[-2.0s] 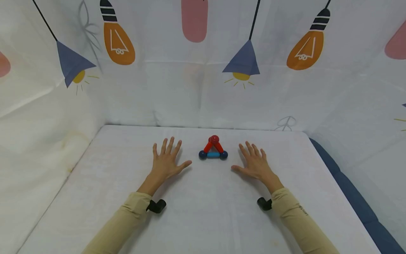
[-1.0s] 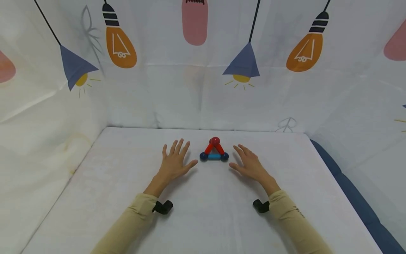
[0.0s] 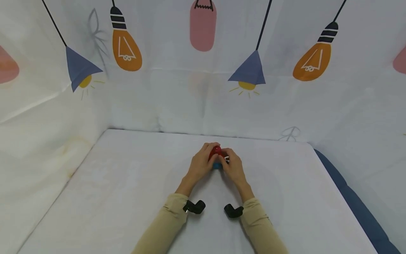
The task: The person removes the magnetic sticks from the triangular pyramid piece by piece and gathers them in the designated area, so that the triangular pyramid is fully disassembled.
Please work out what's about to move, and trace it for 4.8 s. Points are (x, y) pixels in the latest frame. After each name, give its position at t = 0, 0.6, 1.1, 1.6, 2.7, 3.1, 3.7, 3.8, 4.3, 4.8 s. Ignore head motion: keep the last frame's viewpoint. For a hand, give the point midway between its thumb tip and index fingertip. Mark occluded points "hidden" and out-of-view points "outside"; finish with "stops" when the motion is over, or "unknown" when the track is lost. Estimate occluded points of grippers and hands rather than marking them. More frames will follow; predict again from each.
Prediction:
red magnetic ball: (217, 150) (203, 149) (190, 159) (188, 162) (189, 165) (188, 165) (191, 146) (192, 143) (194, 146) (194, 146)
red magnetic ball: hidden (215, 152) (209, 154) (209, 156) (209, 156) (209, 156) (212, 161) stops
dark blue magnetic ball: hidden (209, 170) (207, 173) (206, 174) (206, 173) (206, 172) (211, 178) (211, 179) (212, 180) (211, 176)
dark blue magnetic ball: hidden (228, 165) (226, 166) (225, 166) (229, 169) (229, 169) (232, 172) stops
red magnetic stick: (212, 155) (206, 160) (198, 166) (197, 168) (197, 170) (197, 170) (200, 176) (200, 176) (201, 176) (201, 172)
red magnetic stick: (223, 155) (231, 153) (236, 168) hidden (239, 175) (239, 175) (241, 178) (242, 178) (244, 181) (244, 181)
light blue magnetic stick: hidden (210, 151) (199, 157) (198, 158) (200, 158) (202, 158) (202, 163) stops
light blue magnetic stick: (217, 166) (219, 167) (217, 169) (216, 170) hidden hidden hidden (217, 178) stops
left hand: (219, 151) (204, 149) (190, 159) (190, 161) (191, 165) (191, 164) (192, 145) (194, 143) (194, 142) (201, 172)
right hand: (220, 155) (231, 153) (241, 169) (225, 161) (199, 164) (200, 174) (204, 180) (206, 182) (209, 183) (208, 179)

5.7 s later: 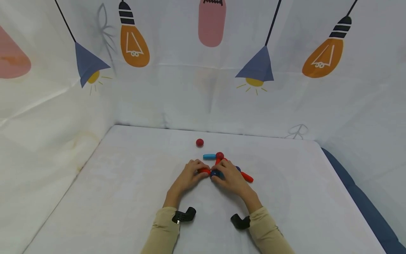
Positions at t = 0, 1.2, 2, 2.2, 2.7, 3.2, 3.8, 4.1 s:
red magnetic ball: (219, 156) (219, 156) (222, 159) (222, 159) (223, 166) stops
dark blue magnetic ball: (215, 174) (218, 178) (219, 180) (219, 180) (221, 188) stops
red magnetic stick: (205, 171) (202, 167) (190, 162) stops
red magnetic stick: (247, 177) (247, 177) (247, 177) (247, 177) (259, 187) (258, 187) (258, 187) hidden
red magnetic stick: (218, 162) (218, 162) (221, 169) (221, 169) (222, 177) stops
light blue magnetic stick: (209, 157) (209, 157) (209, 157) (209, 157) (214, 168) (214, 172) (200, 167) (189, 165)
light blue magnetic stick: (221, 174) (224, 178) (226, 182) (226, 183) (228, 186) stops
left hand: (209, 174) (205, 170) (192, 162) (193, 160) (216, 170) (216, 174) (200, 169) (191, 167)
right hand: (212, 177) (217, 181) (221, 169) (222, 166) (224, 168) (223, 167) (224, 168) (227, 172)

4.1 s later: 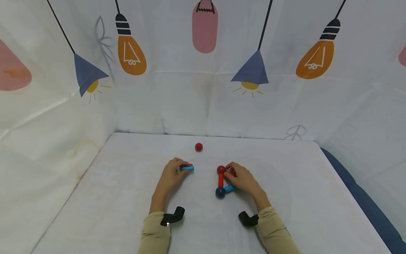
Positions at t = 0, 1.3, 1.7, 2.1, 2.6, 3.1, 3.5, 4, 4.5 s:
red magnetic ball: (221, 170) (214, 173) (213, 174) (212, 174) (210, 170) (210, 150) (211, 146) (209, 148) (205, 150)
dark blue magnetic ball: (220, 192) (219, 196) (222, 198) (222, 198) (222, 196) (222, 194) (221, 193) (220, 191) (217, 182)
red magnetic stick: (221, 181) (217, 184) (216, 186) (216, 186) (214, 182) (212, 183) (213, 184) (212, 182) (209, 178)
left hand: (190, 170) (212, 170) (214, 175) (214, 176) (211, 169) (213, 151) (213, 148) (211, 149) (211, 178)
right hand: (226, 174) (220, 177) (221, 176) (219, 178) (214, 186) (212, 188) (215, 194) (214, 191) (214, 184)

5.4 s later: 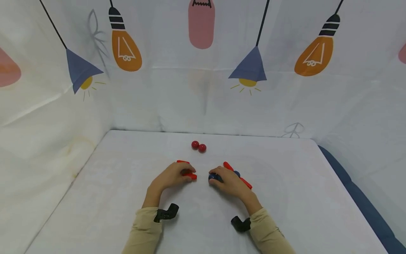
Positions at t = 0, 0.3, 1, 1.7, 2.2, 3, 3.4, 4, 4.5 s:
dark blue magnetic ball: (213, 178) (213, 179) (211, 180) (209, 176) (213, 155) (213, 149) stops
dark blue magnetic ball: (237, 174) hidden hidden hidden hidden hidden hidden (218, 177) (220, 181)
red magnetic stick: (246, 183) hidden hidden hidden hidden hidden hidden (229, 173) (215, 172)
red magnetic stick: (191, 176) (181, 174) (183, 175) (180, 174) stops
red magnetic stick: (228, 167) (228, 167) (228, 167) (228, 167) (228, 167) (228, 167) (223, 172) (210, 179) (212, 183)
light blue magnetic stick: (218, 177) (225, 176) (221, 178) (220, 178) (215, 182) (213, 185) (214, 186) (225, 186) hidden
left hand: (193, 178) (184, 176) (187, 175) (211, 179) (215, 158) (215, 151) (216, 172) (207, 180) (211, 184)
right hand: (210, 180) (217, 176) (217, 181) (215, 181) (211, 187) (210, 186) (213, 189) (221, 193) (221, 183)

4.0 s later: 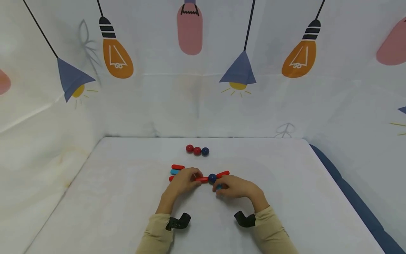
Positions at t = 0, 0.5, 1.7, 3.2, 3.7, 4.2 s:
red magnetic stick: (223, 174) (209, 174) (207, 173) (207, 173) (205, 175) (202, 179)
red magnetic stick: (202, 180) (204, 184) (193, 182) (173, 181) (176, 180) (175, 178)
left hand: (202, 183) (205, 186) (192, 185) (170, 179) (180, 176) (203, 183)
right hand: (216, 195) (215, 185) (213, 177) (213, 177) (211, 179) (210, 180)

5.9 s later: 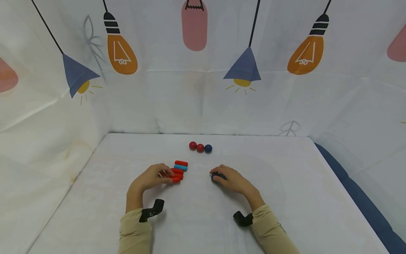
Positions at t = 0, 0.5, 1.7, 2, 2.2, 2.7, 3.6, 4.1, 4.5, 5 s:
dark blue magnetic ball: (214, 176) (215, 177) (214, 175) (212, 166) (215, 160) (216, 147) stops
light blue magnetic stick: hidden hidden (221, 178) (222, 180) (222, 180) (222, 180) (222, 181) (223, 181) (224, 177) (218, 171)
left hand: (172, 181) (172, 181) (217, 176) (217, 168) (218, 162) (220, 150) (221, 149) (221, 150) (225, 160) (221, 173)
right hand: (212, 178) (213, 178) (219, 181) (220, 182) (219, 183) (220, 184) (219, 185) (220, 185) (221, 180) (222, 174)

